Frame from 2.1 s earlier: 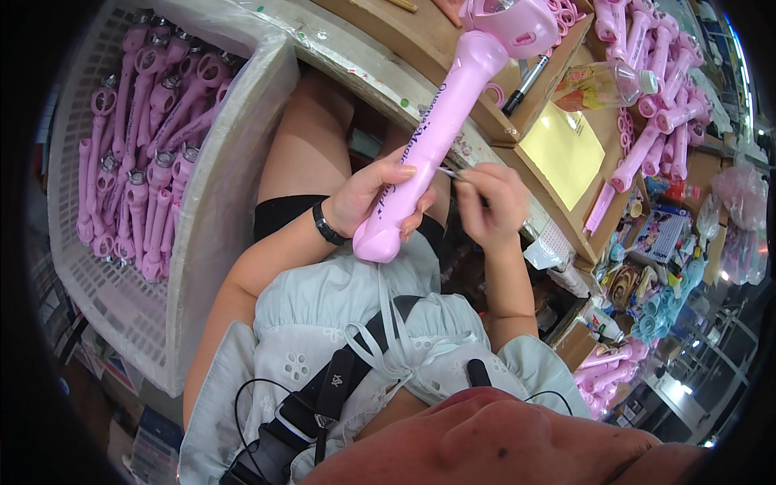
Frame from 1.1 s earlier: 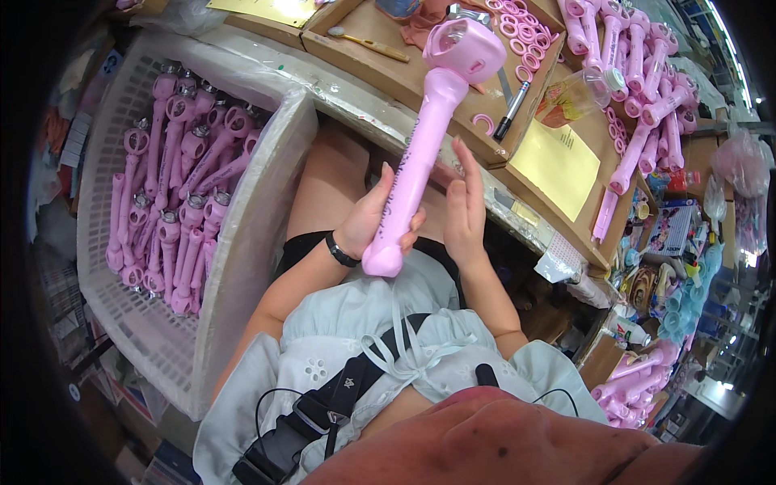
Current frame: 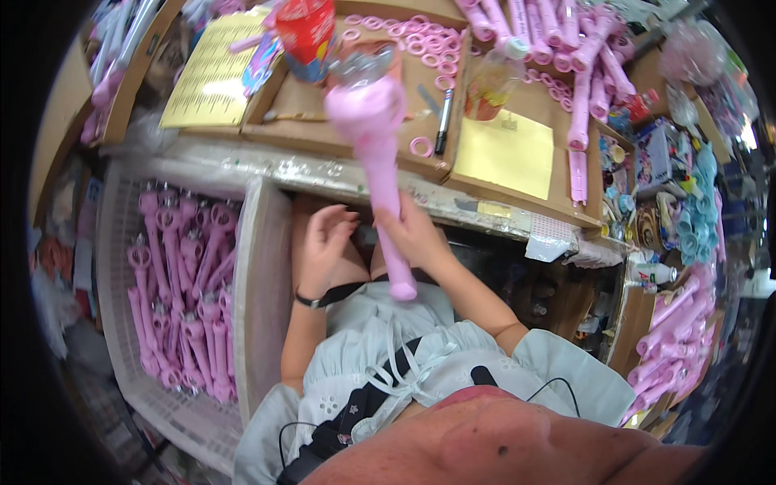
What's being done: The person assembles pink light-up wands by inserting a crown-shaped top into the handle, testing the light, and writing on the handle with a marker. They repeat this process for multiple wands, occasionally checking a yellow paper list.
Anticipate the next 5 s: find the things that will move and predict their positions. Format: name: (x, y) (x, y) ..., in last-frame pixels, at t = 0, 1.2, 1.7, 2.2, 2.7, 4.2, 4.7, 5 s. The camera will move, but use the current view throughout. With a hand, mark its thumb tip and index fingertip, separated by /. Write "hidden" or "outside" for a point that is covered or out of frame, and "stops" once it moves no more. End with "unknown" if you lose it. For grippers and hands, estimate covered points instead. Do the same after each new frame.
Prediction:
pink toy wand: (380, 173) (323, 251) (330, 251) (325, 253) (296, 242) (316, 245) hidden hidden
left hand: (339, 219)/(344, 205) (238, 260)/(264, 199) (245, 257)/(271, 200) (236, 266)/(265, 198) (241, 281)/(231, 231) (269, 313)/(256, 234) unknown
right hand: (376, 208)/(383, 197) (513, 124)/(514, 113) (516, 122)/(515, 115) (565, 111)/(541, 113) (587, 108)/(564, 96) (412, 215)/(414, 213) (407, 212)/(410, 208) (406, 212)/(409, 208)

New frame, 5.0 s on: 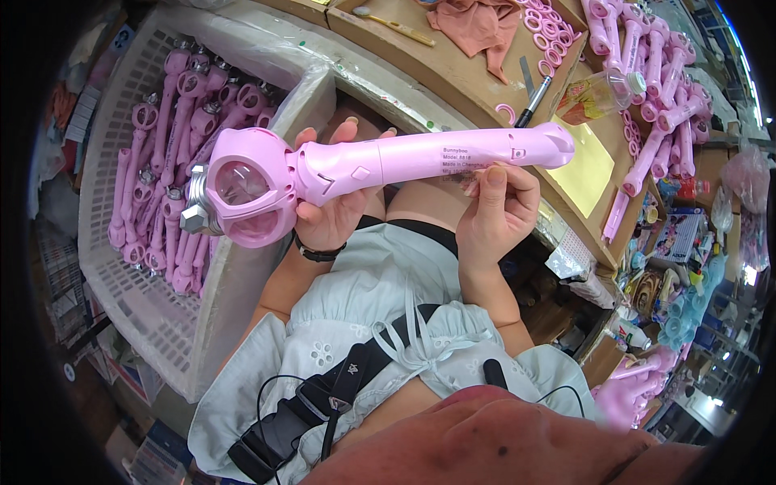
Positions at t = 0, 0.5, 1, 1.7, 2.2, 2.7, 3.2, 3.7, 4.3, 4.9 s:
pink toy wand: hidden hidden (380, 163) (352, 168) (384, 86) (394, 86) (402, 85) (403, 88) (383, 101) (372, 119)
clear printed label sticker: (462, 161) (460, 160) (459, 160) (436, 163) (397, 149) (403, 153) (412, 146) (416, 148) (397, 151) (394, 189)
right hand: (495, 174)/(496, 171) (490, 170)/(493, 170) (489, 169)/(490, 169) (543, 158)/(562, 154) (389, 224)/(397, 186) (382, 237)/(388, 202) (388, 231)/(393, 197) (393, 230)/(396, 196) (387, 226)/(397, 200) (388, 250)/(391, 221)

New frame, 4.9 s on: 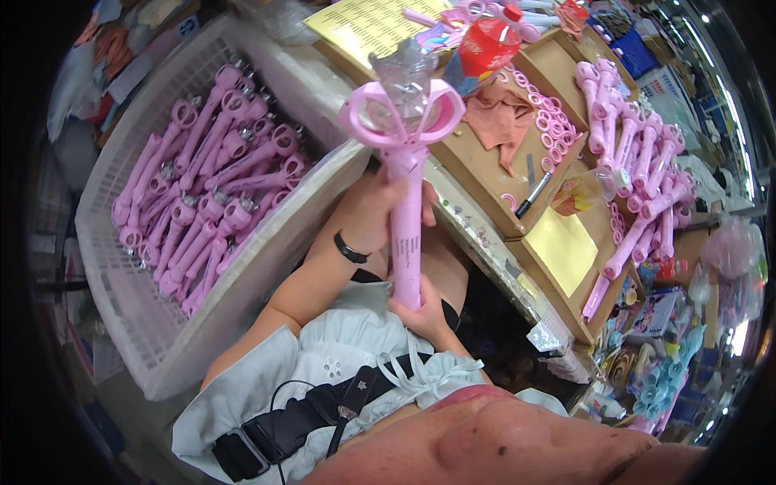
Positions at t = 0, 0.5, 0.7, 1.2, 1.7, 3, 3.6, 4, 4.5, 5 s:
pink toy wand: (405, 188) (626, 163) (668, 126) (632, 105) (628, 109) (620, 97) stops
yellow label sheet: (560, 247) (560, 247) (560, 247) (560, 247) (560, 247) (560, 247) (566, 235) (531, 252) (528, 240) (528, 247)
clear printed label sticker: (407, 251) (601, 208) hidden hidden hidden hidden hidden hidden hidden hidden
left hand: (390, 164)/(421, 167) (408, 207)/(418, 200) (379, 231)/(384, 227) (365, 257)/(365, 253) (363, 251)/(362, 250) (445, 299)/(455, 288) (486, 222)/(498, 197) (481, 246)/(491, 223) (476, 244)/(483, 226) (471, 245)/(477, 228)
right hand: (388, 306)/(395, 280) (571, 284)/(558, 244) (650, 167)/(640, 166) (627, 111)/(617, 113) (631, 122)/(618, 120) (577, 226)/(590, 229) (573, 290)/(572, 278) (524, 314)/(529, 301) (544, 303)/(572, 291) (545, 303)/(564, 288)

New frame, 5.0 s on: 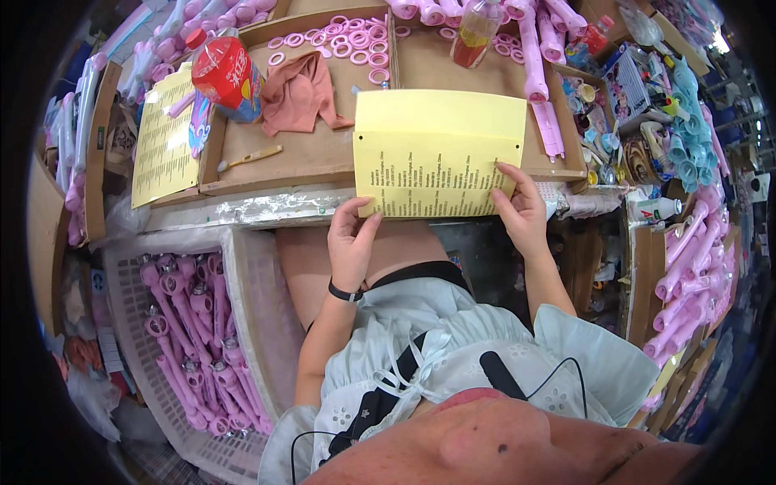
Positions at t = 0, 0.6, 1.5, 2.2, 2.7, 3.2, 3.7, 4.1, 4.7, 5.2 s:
yellow label sheet: (436, 155) (420, 151) (406, 157) (373, 156) (380, 161) (385, 139) (400, 166) (401, 179) (411, 190) (488, 89)
left hand: (377, 216)/(367, 199) (359, 213)/(348, 194) (362, 203)/(325, 164) (403, 210)/(400, 182) (364, 220)/(353, 211) (334, 202)/(319, 205) (337, 232)/(347, 220) (337, 227)/(344, 218) (333, 185)/(332, 171) (386, 119)/(386, 112)
right hand: (493, 194)/(499, 163) (492, 188)/(509, 145) (480, 183)/(485, 153) (446, 199)/(440, 184) (458, 196)/(458, 190) (461, 184)/(461, 173) (464, 227)/(462, 203) (470, 218)/(460, 204) (485, 155)/(485, 140) (595, 131)/(613, 135)

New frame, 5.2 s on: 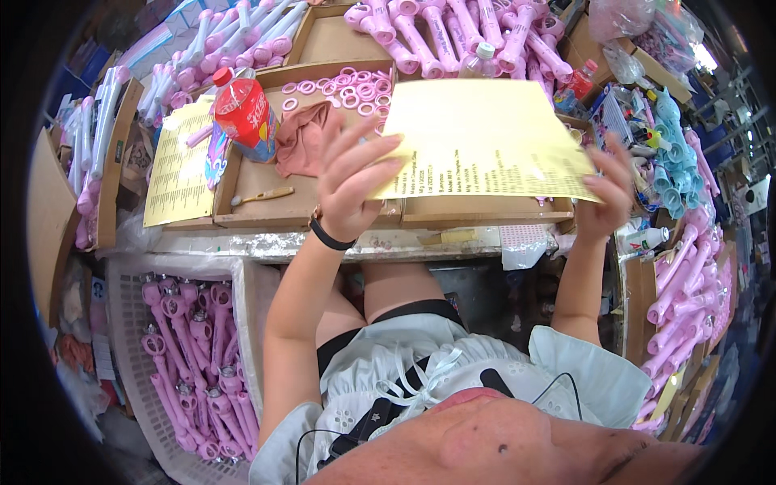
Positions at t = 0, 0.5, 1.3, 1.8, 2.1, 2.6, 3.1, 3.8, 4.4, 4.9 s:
yellow label sheet: (479, 143) (469, 175) (460, 174) (460, 174) (462, 174) (461, 169) stops
clear drink bottle with white cap: (478, 64) (478, 64) (478, 64) (500, 106) (512, 140) (518, 143) stops
left hand: (392, 170)/(392, 164) (418, 168)/(410, 145) (466, 200)/(469, 175) (466, 203)/(467, 177) (467, 203)/(466, 177) (470, 204)/(468, 180) (324, 379)/(322, 373) (325, 367)/(326, 364) (312, 355)/(316, 357) (317, 365)/(319, 363)
right hand: (572, 174)/(588, 175) (524, 168)/(529, 151) (473, 103)/(507, 75) (499, 123)/(535, 98) (511, 153)/(551, 131) (511, 150)/(545, 138) (466, 315)/(462, 308) (476, 323)/(473, 320) (496, 309)/(497, 309) (505, 283)/(505, 286)

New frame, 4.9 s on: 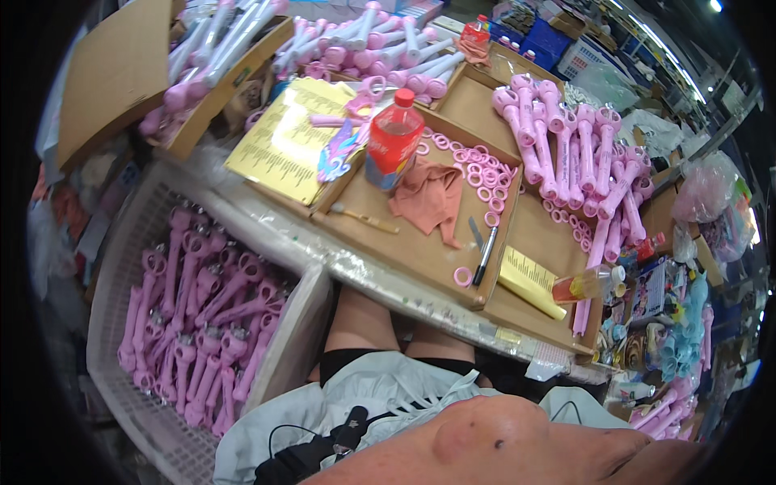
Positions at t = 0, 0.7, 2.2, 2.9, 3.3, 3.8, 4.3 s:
left hand: (302, 373)/(302, 371) (309, 365)/(310, 367) (305, 350)/(306, 354) (298, 363)/(301, 364) (294, 360)/(296, 363) (321, 365)/(323, 368) (207, 372)/(215, 361)
right hand: (504, 382)/(501, 385) (482, 350)/(474, 356) (461, 386)/(453, 393) (454, 373)/(447, 380) (461, 373)/(456, 383) (491, 330)/(490, 339) (473, 364)/(483, 361)

